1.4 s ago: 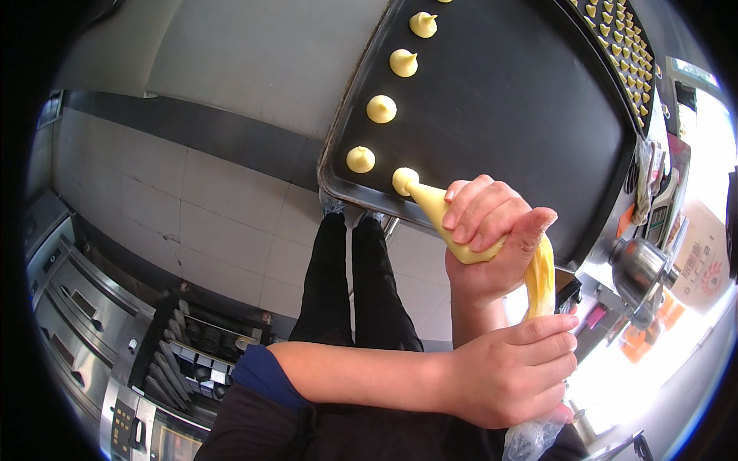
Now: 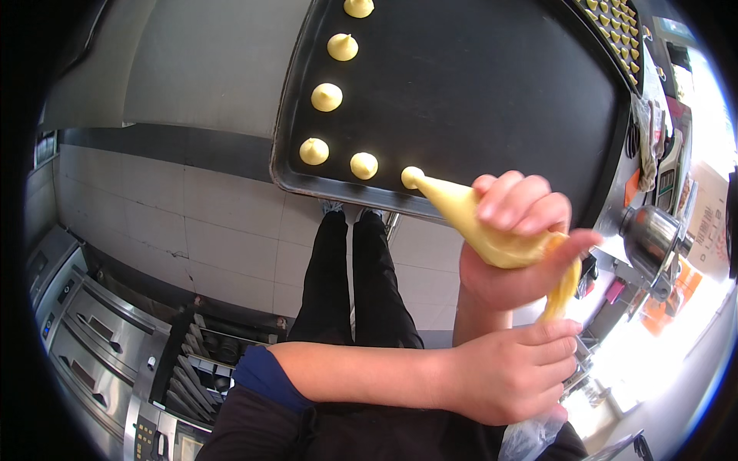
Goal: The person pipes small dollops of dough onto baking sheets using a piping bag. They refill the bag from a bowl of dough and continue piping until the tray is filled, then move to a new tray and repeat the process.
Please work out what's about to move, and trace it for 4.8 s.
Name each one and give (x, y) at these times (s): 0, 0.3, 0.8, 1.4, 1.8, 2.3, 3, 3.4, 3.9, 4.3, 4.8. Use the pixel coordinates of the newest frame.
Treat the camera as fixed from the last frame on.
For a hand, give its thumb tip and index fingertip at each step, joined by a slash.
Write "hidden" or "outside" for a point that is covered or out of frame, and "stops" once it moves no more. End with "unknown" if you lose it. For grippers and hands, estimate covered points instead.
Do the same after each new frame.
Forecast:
piping bag of yellow dough: (507, 244) (534, 264) (511, 247) (572, 262) (537, 253) (542, 254) (554, 255) (553, 256) (591, 272) (568, 256) (573, 258)
left hand: (554, 406)/(554, 376) (558, 418)/(560, 387) (559, 400)/(551, 372) (561, 411)/(563, 384) (571, 393)/(556, 368) (570, 391)/(559, 367) (579, 384)/(566, 361) (581, 382)/(570, 359) (582, 389)/(576, 370) (589, 373)/(578, 354) (590, 373)/(581, 354)
right hand: (607, 242)/(526, 245) (625, 259)/(550, 274) (590, 233)/(524, 254) (639, 277)/(597, 261) (601, 240)/(545, 256) (612, 248)/(556, 257) (607, 244)/(559, 258) (607, 242)/(561, 259) (642, 274)/(612, 274) (613, 246)/(574, 260) (622, 249)/(585, 259)

